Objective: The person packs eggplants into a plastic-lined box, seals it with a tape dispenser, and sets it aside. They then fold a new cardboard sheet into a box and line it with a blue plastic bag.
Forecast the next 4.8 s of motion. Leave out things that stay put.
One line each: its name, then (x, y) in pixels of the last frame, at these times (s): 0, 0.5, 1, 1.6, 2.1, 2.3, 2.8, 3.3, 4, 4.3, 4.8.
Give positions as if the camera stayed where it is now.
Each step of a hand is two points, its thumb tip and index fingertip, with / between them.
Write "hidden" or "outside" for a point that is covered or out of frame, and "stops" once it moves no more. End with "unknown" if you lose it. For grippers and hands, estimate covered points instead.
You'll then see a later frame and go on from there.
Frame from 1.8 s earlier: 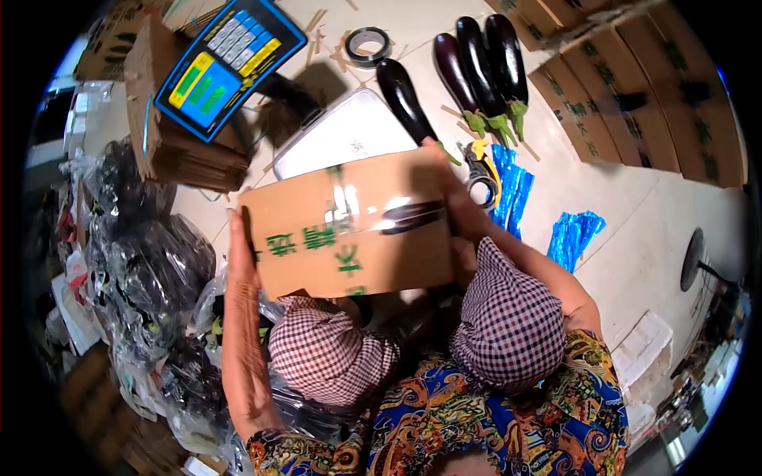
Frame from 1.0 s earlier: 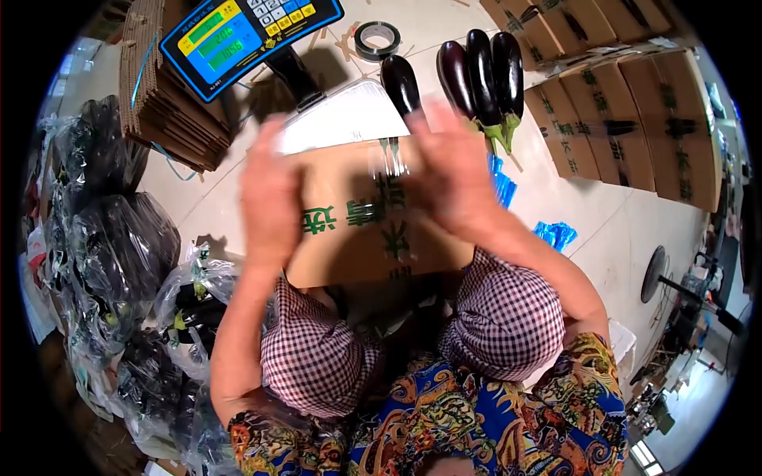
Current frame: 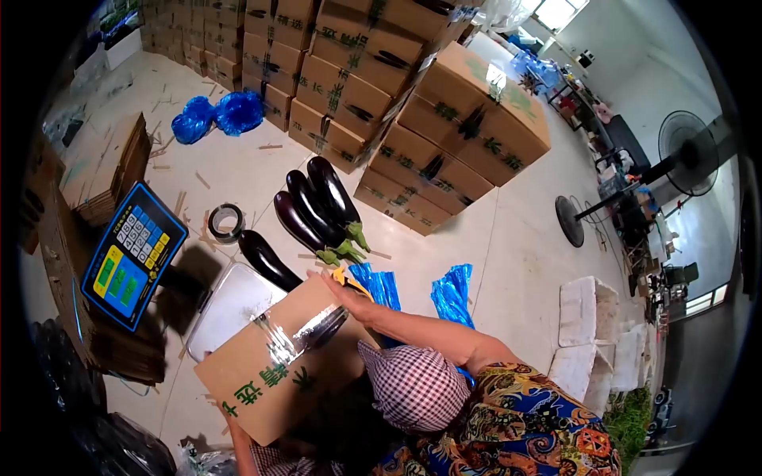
sealed cardboard box with green print: (289, 357) (288, 361) (301, 240) (611, 115) (579, 71) (573, 74) (548, 62) (537, 74) stops
foldable plain cardboard box: hidden hidden hidden hidden hidden hidden hidden hidden (70, 334) (69, 345) (62, 352)
left hand: (201, 378)/(207, 353) (215, 386)/(225, 366) (161, 322)/(177, 292) (428, 11)/(412, 25) (486, 69)/(456, 38) (486, 67)/(458, 47) (480, 70)/(448, 47) (234, 309)/(236, 303) (86, 351)/(91, 351) (80, 368)/(81, 362) (73, 378)/(74, 381)
right hand: (323, 271)/(307, 273) (339, 299)/(321, 309) (422, 154)/(379, 136) (618, 141)/(585, 121) (584, 128)/(564, 114) (558, 134)/(556, 120) (548, 131)/(545, 132) (425, 269)/(413, 255) (342, 383)/(316, 359) (338, 370)/(319, 346) (336, 367)/(313, 347)

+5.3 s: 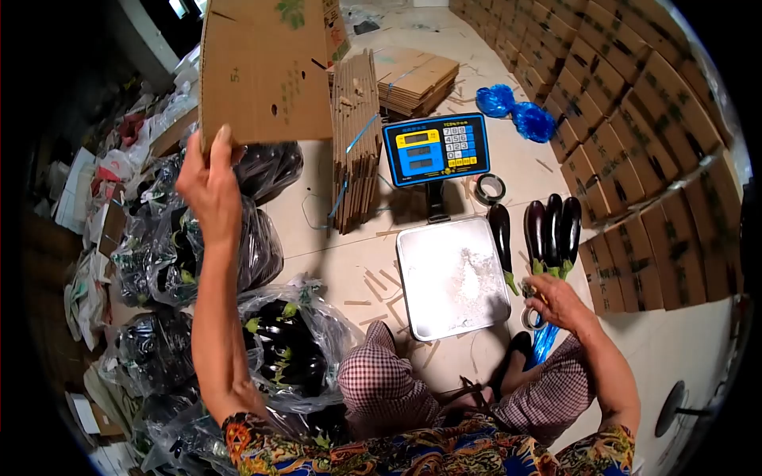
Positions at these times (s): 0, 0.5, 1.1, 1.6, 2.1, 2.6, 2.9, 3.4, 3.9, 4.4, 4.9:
foldable plain cardboard box: (267, 69) (516, 238) (487, 294) (486, 313) (476, 295) (478, 286) (478, 283) (480, 290) stops
left hand: (222, 128)/(226, 127) (345, 289)/(348, 273) (389, 222)/(390, 210) (448, 205)/(414, 176) (393, 232)/(399, 189) (440, 287)/(439, 250) (390, 288)/(411, 256) (410, 236)/(390, 219) (412, 205)/(416, 204) (422, 225)/(425, 220) (424, 225)/(426, 222)
right hand: (529, 303)/(528, 279) (614, 284)/(679, 249) (561, 328)/(573, 322) (522, 332)/(508, 319) (556, 284)/(559, 292) (481, 279)/(470, 257) (469, 295)/(438, 275) (530, 240)/(544, 214) (491, 322)/(504, 278) (524, 293)/(530, 270) (493, 402)/(493, 394)

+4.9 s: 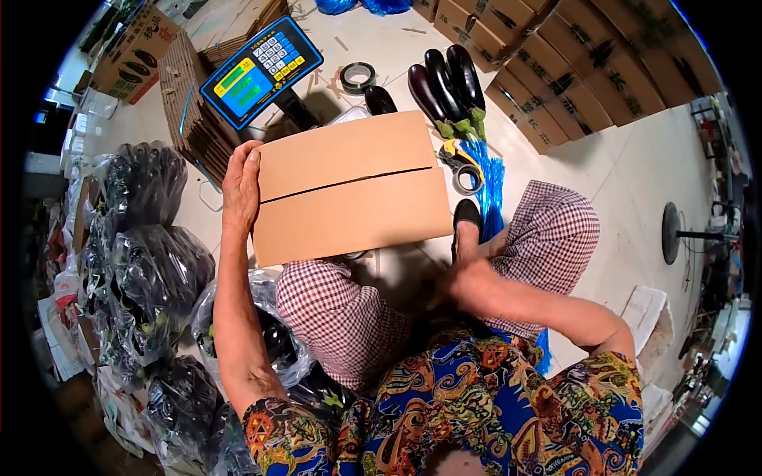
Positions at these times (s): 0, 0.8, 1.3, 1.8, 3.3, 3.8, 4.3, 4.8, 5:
foldable plain cardboard box: (350, 188) (345, 190) (357, 195) (353, 200) (339, 196) (337, 204) stops
yellow tape dispenser: (461, 169) (461, 169) (461, 169) (458, 169) (304, 153) (280, 186) (262, 199) (268, 205) (266, 206)
left hand: (253, 153)/(260, 148) (235, 161)/(264, 154) (254, 167)/(262, 164) (255, 163)/(261, 162) (252, 171)/(257, 163) (195, 189)/(220, 179) (237, 192)/(252, 210) (205, 239)/(215, 247) (209, 238)/(222, 245)
right hand: (448, 294)/(445, 285) (375, 133)/(396, 105) (435, 93)/(427, 102) (466, 179)/(473, 165) (332, 196)/(327, 133) (323, 215)/(299, 152) (309, 223)/(289, 166) (319, 220)/(311, 158) (317, 216)/(308, 160)

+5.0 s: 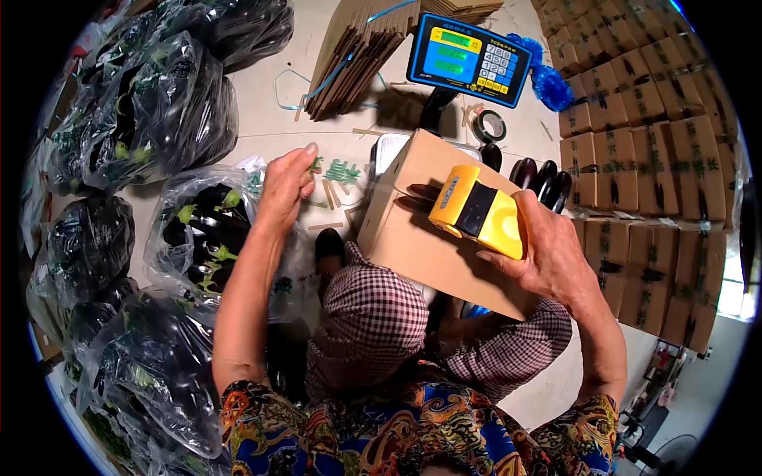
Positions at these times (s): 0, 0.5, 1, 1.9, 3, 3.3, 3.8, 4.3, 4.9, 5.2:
foldable plain cardboard box: (446, 232) (446, 232) (438, 228) (447, 226) (466, 244) (476, 240) (476, 238) (482, 240) (521, 250) (531, 252)
yellow tape dispenser: (477, 215) (482, 215) (483, 215) (479, 220) (489, 225) (483, 228) (483, 226) (474, 221) (563, 284) (552, 281)
left hand: (313, 143)/(317, 163) (364, 175)/(363, 193) (379, 152)/(386, 142) (403, 125)/(427, 137) (491, 171)/(470, 165) (490, 179)/(457, 166) (487, 178)/(455, 163) (454, 164)/(447, 138) (456, 159)/(448, 136) (458, 159)/(445, 138)
right hand: (487, 254)/(522, 212) (489, 250)/(518, 215) (484, 249)/(509, 214) (483, 250)/(514, 220) (501, 259)/(521, 224) (500, 262)/(522, 227) (502, 260)/(526, 227) (496, 250)/(519, 218) (569, 304)/(583, 285) (550, 300)/(565, 273)

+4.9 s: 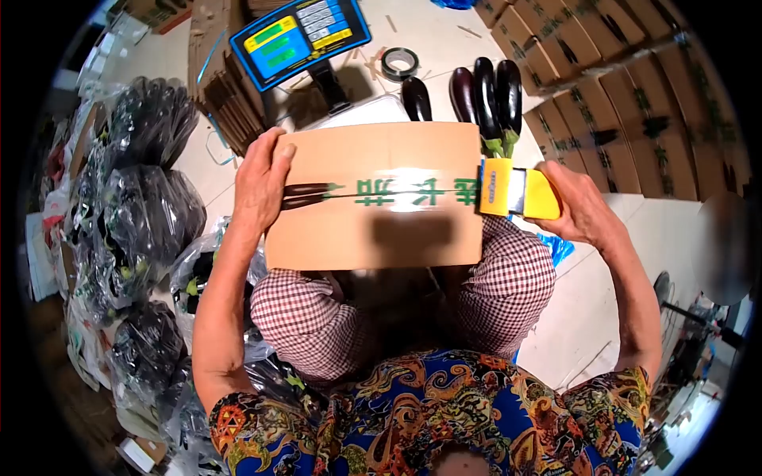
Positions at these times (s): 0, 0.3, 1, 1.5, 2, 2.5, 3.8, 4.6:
foldable plain cardboard box: (375, 196) (376, 198) (373, 198) (374, 195) (373, 196) (375, 187) (382, 152) (364, 189)
yellow tape dispenser: (517, 192) (506, 192) (500, 211) (476, 200) (483, 189) stops
left hand: (288, 147)/(280, 130) (288, 147)/(280, 133) (287, 147)/(282, 133) (286, 144)/(282, 129) (284, 142)/(278, 127) (278, 140)/(266, 122) (212, 150)/(232, 141) (273, 182)/(291, 177)
right hand: (532, 214)/(541, 182) (510, 217)/(514, 176) (516, 225)/(519, 208) (477, 205)/(484, 188) (471, 147)/(469, 134) (456, 133)/(442, 128) (406, 259)/(398, 260) (438, 130)/(426, 145)

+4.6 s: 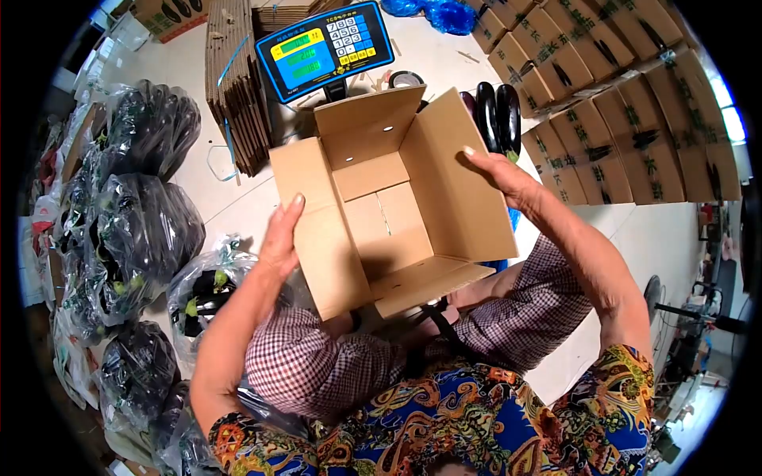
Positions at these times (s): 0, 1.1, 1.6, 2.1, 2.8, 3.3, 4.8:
foldable plain cardboard box: (391, 205) (377, 215) (412, 206) (389, 216) (364, 227) stops
blue plastic bag: (525, 211) (525, 211) (525, 211) (535, 261) (623, 248) (572, 154) (487, 295)
left hand: (299, 193)/(314, 190) (275, 222)/(268, 211) (432, 331)/(427, 294) (430, 344)/(436, 321) (545, 281)/(540, 229) (495, 242)/(487, 229) (463, 319)/(479, 308)
right hand: (465, 148)/(449, 163) (524, 180)/(524, 179) (518, 298)/(518, 303) (494, 269)/(496, 272) (620, 238)/(617, 233) (689, 178)/(673, 146) (530, 188)/(464, 212)

